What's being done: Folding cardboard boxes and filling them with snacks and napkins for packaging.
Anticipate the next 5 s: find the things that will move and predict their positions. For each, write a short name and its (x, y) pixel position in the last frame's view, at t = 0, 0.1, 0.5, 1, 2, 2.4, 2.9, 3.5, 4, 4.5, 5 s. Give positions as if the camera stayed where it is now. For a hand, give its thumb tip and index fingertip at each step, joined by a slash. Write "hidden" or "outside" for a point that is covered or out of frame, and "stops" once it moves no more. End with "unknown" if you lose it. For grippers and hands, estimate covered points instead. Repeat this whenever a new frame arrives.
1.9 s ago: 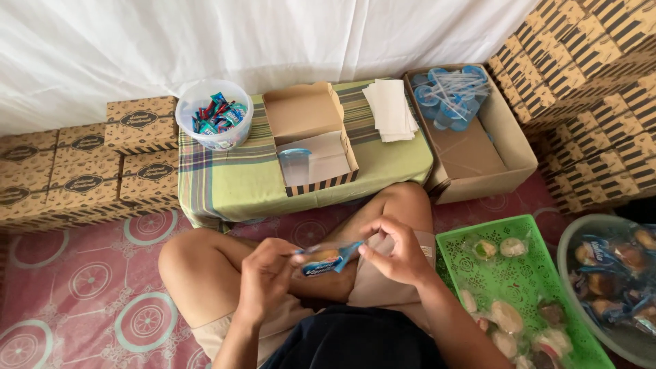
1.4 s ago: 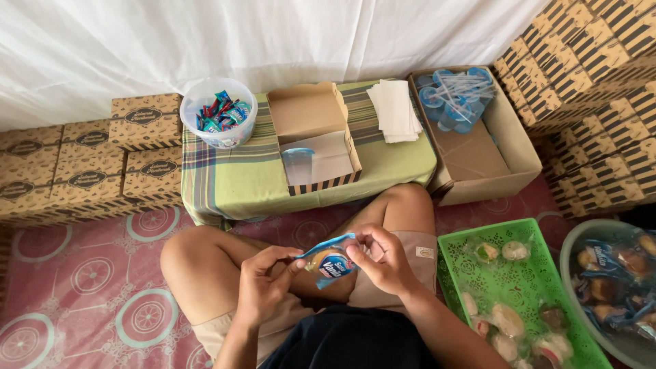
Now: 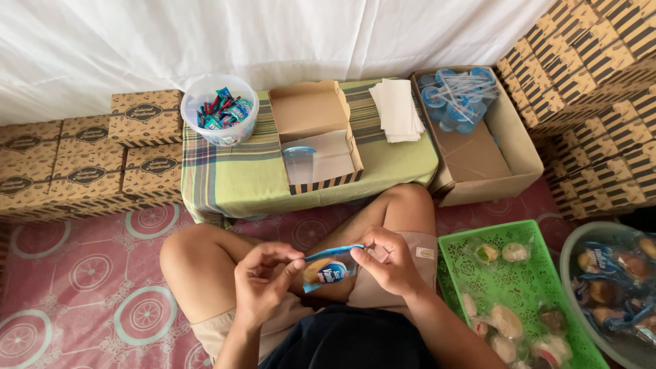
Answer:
blue Susu Vanila bun packet: (329, 269) (331, 265) (337, 269) (333, 257) (331, 248) (320, 242) (324, 238) (313, 241) (327, 251) (329, 250) (325, 257)
left hand: (303, 264)/(291, 251) (304, 263)/(285, 239) (312, 270)/(303, 247) (290, 259)/(269, 247) (298, 249)/(283, 243) (288, 246)/(269, 241) (295, 248)/(284, 240) (309, 250)/(303, 236) (321, 250)/(321, 239) (299, 247)/(304, 238) (292, 241)/(298, 239)
right hand: (354, 250)/(356, 254) (355, 249)/(357, 254) (349, 253)/(350, 252) (363, 246)/(362, 245) (366, 221)/(368, 228) (352, 241)/(354, 238) (357, 229)/(357, 231) (354, 243)/(348, 210) (339, 247)/(335, 233) (353, 234)/(350, 231) (347, 256)/(335, 222)

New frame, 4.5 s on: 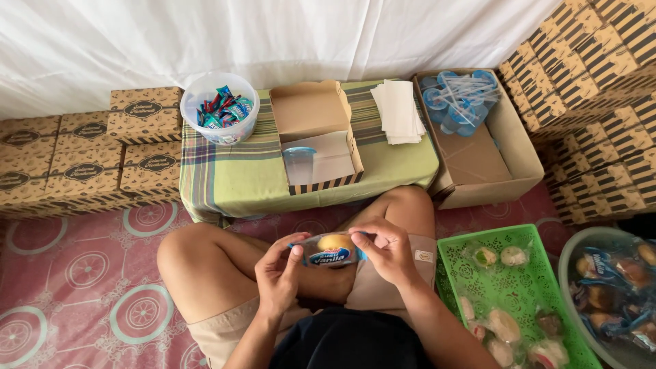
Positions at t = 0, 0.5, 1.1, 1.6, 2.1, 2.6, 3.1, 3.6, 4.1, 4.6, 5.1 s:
blue Susu Vanila bun packet: (329, 251) (324, 257) (323, 252) (327, 237) (337, 159) (330, 160) (331, 160) (332, 162) (330, 157) (335, 160) (335, 160)
left hand: (299, 248)/(304, 239) (292, 241)/(298, 239) (328, 259)/(321, 247) (303, 227)/(307, 231) (317, 149)/(307, 144) (315, 157)/(308, 153) (335, 174)/(325, 154) (323, 179)/(321, 153) (318, 149)/(311, 125) (294, 208)/(274, 176) (295, 202)/(276, 169)
right hand: (353, 236)/(350, 232) (347, 257)/(335, 222) (330, 252)/(330, 237) (352, 228)/(348, 223) (359, 142)/(366, 134) (345, 151)/(350, 143) (341, 172)/(336, 148) (352, 159)/(345, 156) (344, 146)/(343, 119) (404, 190)/(408, 180) (491, 297)/(500, 284)

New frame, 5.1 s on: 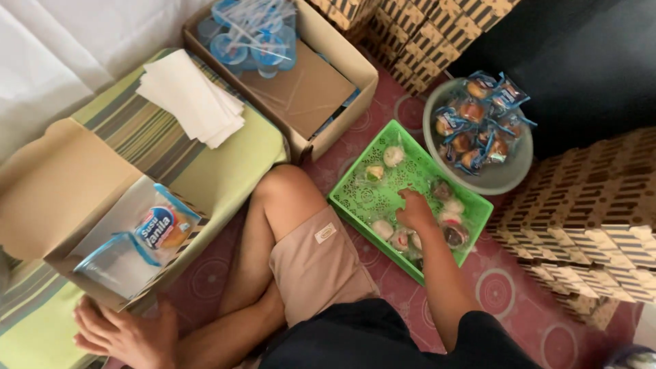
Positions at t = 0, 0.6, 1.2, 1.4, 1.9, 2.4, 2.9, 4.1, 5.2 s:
white and red cake in clear wrapper: (381, 229) (383, 223) (349, 228) (292, 276) (247, 329) (249, 341) (250, 364) outside (255, 363)
left hand: (160, 300)/(93, 297) (162, 292)/(93, 298) (221, 299)/(203, 292) (262, 305)/(262, 286) (217, 358)/(220, 359) outside outside outside outside
right hand: (399, 210)/(400, 191) (385, 223)/(378, 204) (361, 219)/(350, 203) (305, 249)/(287, 241) (276, 328)/(273, 326) (284, 322)/(286, 325) (276, 357)/(271, 353) outside/(249, 362) (268, 362)/(266, 356)

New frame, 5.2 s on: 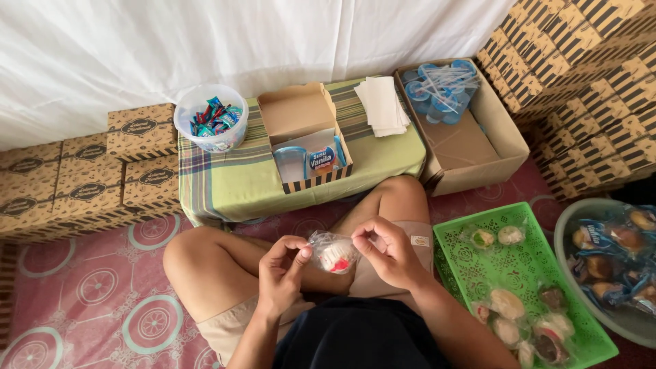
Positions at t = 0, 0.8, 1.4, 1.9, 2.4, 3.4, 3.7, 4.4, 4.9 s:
white and red cake in clear wrapper: (334, 255) (331, 248) (333, 253) (337, 254) (340, 234) (309, 251) (308, 252) (320, 253) (322, 262)
left hand: (307, 249)/(307, 248) (302, 240)/(305, 241) (301, 240)/(303, 240) (301, 236)/(309, 235) (333, 266)/(330, 258) (286, 250)/(289, 246) (286, 251)/(289, 246) (298, 254)/(302, 251) (290, 243)/(291, 245)
right hand: (356, 239)/(355, 239) (355, 227)/(358, 225) (359, 226)/(366, 224) (358, 229)/(365, 227) (361, 222)/(368, 220) (368, 228)/(378, 209) (375, 228)/(402, 177) (338, 249)/(339, 248) (352, 231)/(353, 235)

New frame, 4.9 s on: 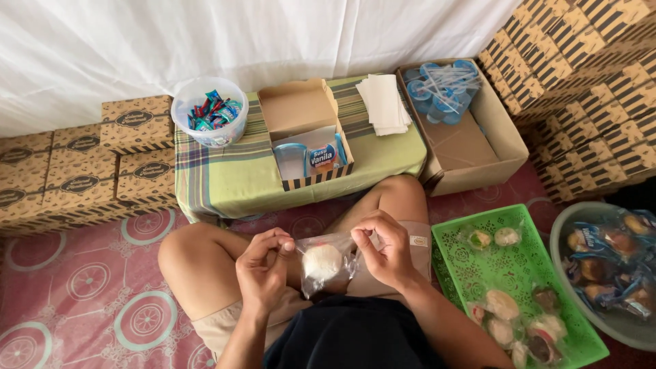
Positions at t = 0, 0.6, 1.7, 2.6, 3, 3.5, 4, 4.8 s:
white and red cake in clear wrapper: (323, 261) (319, 249) (318, 243) (315, 246) (312, 247) (311, 255) stops
left hand: (291, 242)/(292, 244) (286, 241)/(288, 236) (292, 247)/(285, 236) (293, 248)/(287, 237) (277, 246)/(264, 238) (274, 249)/(268, 236) (294, 247)/(290, 223) (293, 250)/(283, 225)
right hand: (354, 231)/(355, 235) (354, 230)/(355, 236) (344, 230)/(343, 228) (331, 243)/(334, 245) (343, 235)/(346, 236) (341, 236)/(344, 236) (334, 248)/(330, 230) (316, 239)/(318, 245)

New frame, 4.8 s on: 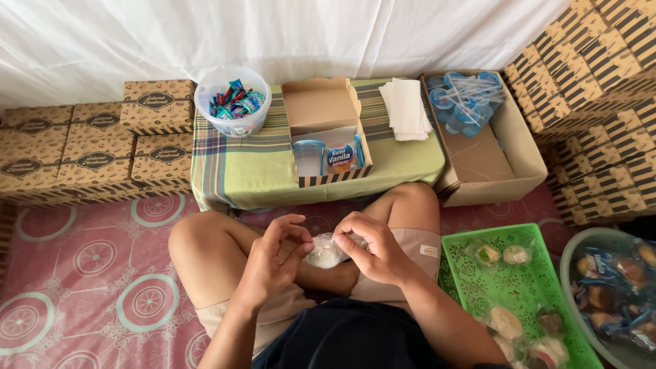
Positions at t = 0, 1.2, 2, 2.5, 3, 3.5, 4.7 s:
white and red cake in clear wrapper: (324, 251) (329, 246) (329, 242) (305, 244) (314, 240) (329, 215) (335, 181)
left hand: (310, 245)/(302, 220) (298, 239)/(289, 208) (301, 237)/(303, 235) (294, 238)/(298, 236) (282, 233)/(285, 228) (293, 226)/(321, 233) (327, 193)/(318, 183)
right hand: (337, 237)/(336, 243) (350, 233)/(349, 234) (360, 230)/(358, 229) (350, 241)/(348, 222) (348, 231)/(346, 236) (345, 227)/(347, 224) (358, 188)/(359, 180)

